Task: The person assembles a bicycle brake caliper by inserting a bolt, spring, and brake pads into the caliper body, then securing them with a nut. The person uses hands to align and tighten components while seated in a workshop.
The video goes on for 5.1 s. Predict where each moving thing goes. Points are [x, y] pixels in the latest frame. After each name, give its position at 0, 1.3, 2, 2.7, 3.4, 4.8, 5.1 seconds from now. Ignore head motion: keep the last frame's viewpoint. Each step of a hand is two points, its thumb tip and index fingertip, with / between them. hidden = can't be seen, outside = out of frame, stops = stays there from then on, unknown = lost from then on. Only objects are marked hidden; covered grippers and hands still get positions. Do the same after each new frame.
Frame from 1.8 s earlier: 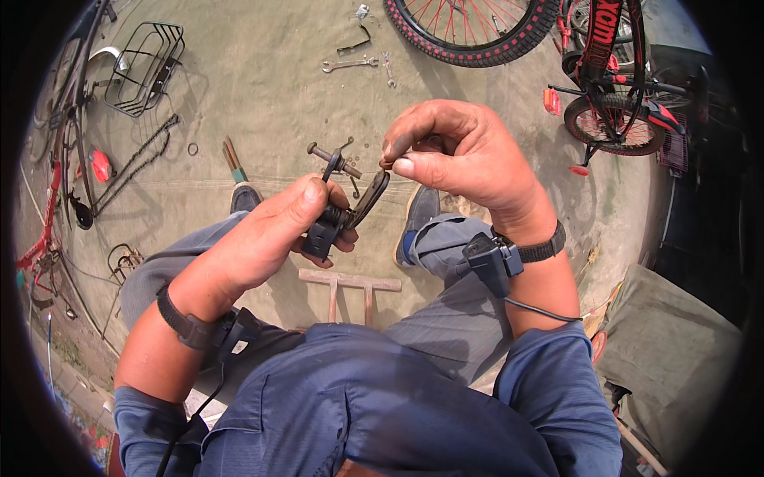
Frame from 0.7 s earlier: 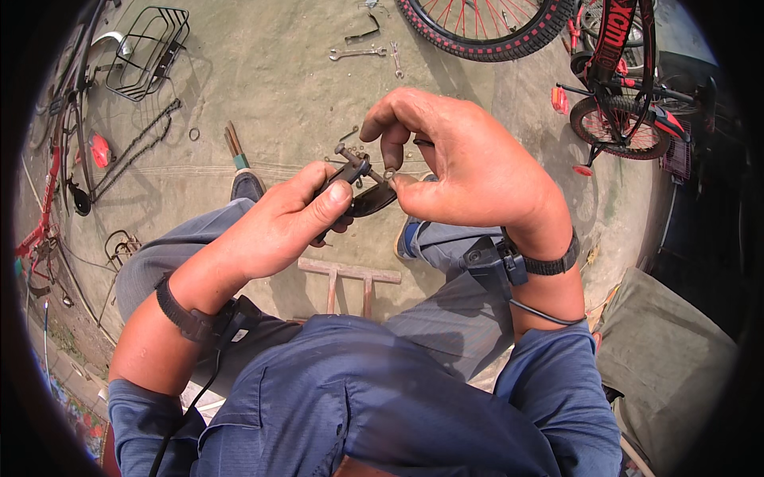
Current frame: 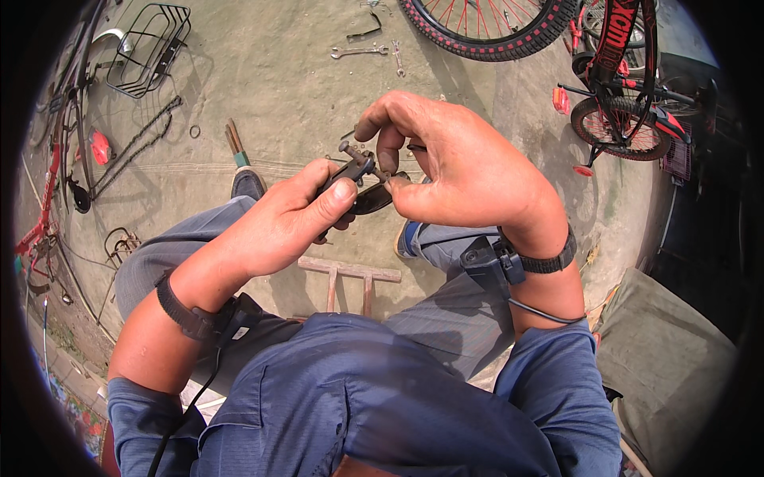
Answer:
black brake caliper body: [353, 205] [351, 207] [347, 218] [344, 218] [343, 216] [337, 214] [337, 213]
small metal nut: [387, 176] [376, 174] [382, 180] [383, 172] [379, 167] [366, 160] hidden
left hand: [351, 181]/[351, 199] [349, 184]/[351, 198] [346, 175]/[347, 214] [346, 171]/[347, 214] [344, 170]/[348, 209] [339, 166]/[344, 209] [338, 166]/[346, 208]
right hand: [406, 181]/[369, 133] [394, 175]/[345, 133] [406, 173]/[353, 137] [398, 181]/[350, 134] [397, 176]/[352, 132] [374, 166]/[360, 141] [372, 166]/[356, 143]

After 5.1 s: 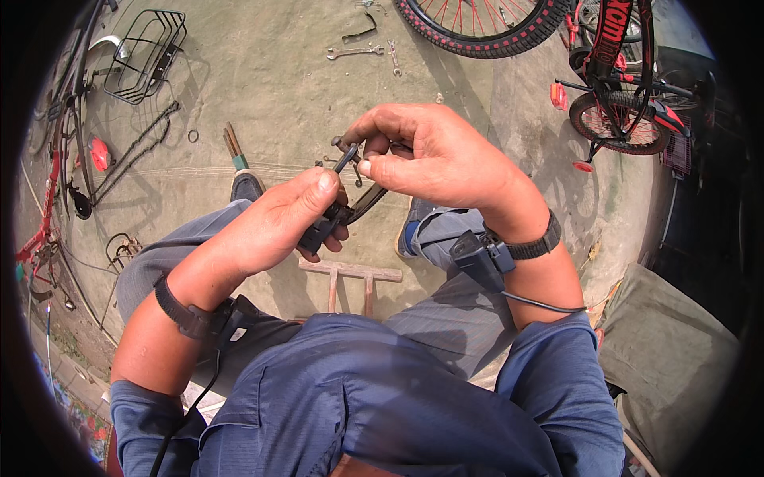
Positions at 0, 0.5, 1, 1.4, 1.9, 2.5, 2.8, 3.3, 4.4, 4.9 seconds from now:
black brake caliper body: [333, 215] [332, 214] [332, 211] [331, 213] [330, 213] [329, 211] [330, 210] [330, 211] [325, 200] [323, 200]
long metal bolt: [350, 153] [348, 152] [346, 147] [346, 148] [343, 148] [338, 145] [338, 143] [343, 144] [335, 132] [333, 132]
thin wire spring: hidden hidden hidden hidden hidden hidden hidden [366, 174] [414, 137] [428, 120]
left hand: [332, 168]/[342, 209] [328, 167]/[343, 204] [326, 163]/[343, 205] [326, 163]/[342, 206] [323, 161]/[341, 201] [319, 161]/[342, 199] [317, 158]/[343, 201] [317, 158]/[345, 202] [308, 149]/[339, 194] [306, 146]/[337, 193]
right hand: [366, 167]/[350, 144] [364, 164]/[347, 143] [362, 158]/[347, 136] [363, 159]/[346, 141] [362, 158]/[341, 144] [360, 157]/[339, 147] [362, 149]/[342, 142] [365, 138]/[345, 138] [410, 108]/[379, 93] [417, 88]/[399, 79]

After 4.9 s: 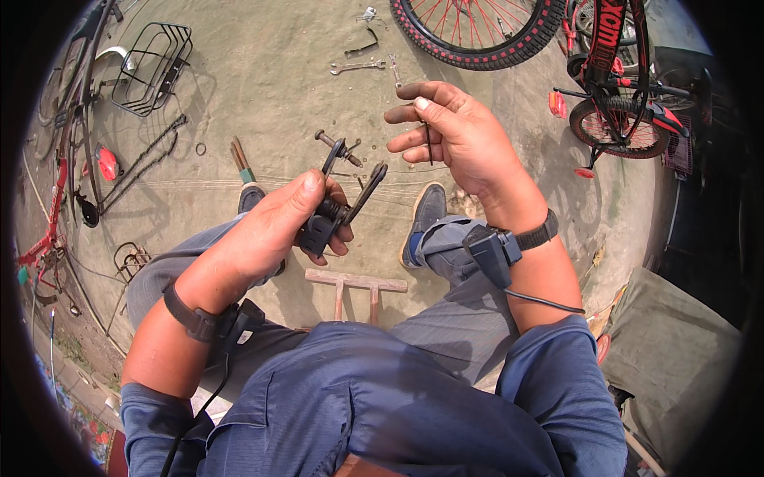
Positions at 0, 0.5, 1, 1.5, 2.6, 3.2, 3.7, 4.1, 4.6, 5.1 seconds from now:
black brake caliper body: [330, 212] [328, 211] [330, 212] [329, 213] [329, 217] [332, 219] [331, 220] [333, 223] stops
long metal bolt: [338, 148] [336, 147] [340, 149] [339, 147] [339, 149] [342, 154] [341, 153] [344, 157] [347, 162] [348, 165]
thin wire spring: [427, 135] [412, 128] [387, 141] [379, 148] [361, 170] [361, 176] stops
left hand: [313, 162]/[343, 206] [311, 163]/[342, 205] [318, 165]/[344, 204] [313, 166]/[344, 198] [310, 162]/[346, 212] [313, 166]/[348, 214] [316, 167]/[348, 214] [320, 173]/[349, 214] [325, 175]/[354, 214] [324, 175]/[349, 221]
right hand: [417, 105]/[400, 96] [417, 113]/[396, 97] [396, 134]/[377, 123] [388, 148]/[382, 136] [380, 170]/[369, 149] [379, 174]/[356, 141] [370, 181]/[339, 132] [372, 184]/[334, 134] [370, 188]/[329, 137] [375, 187]/[330, 141]

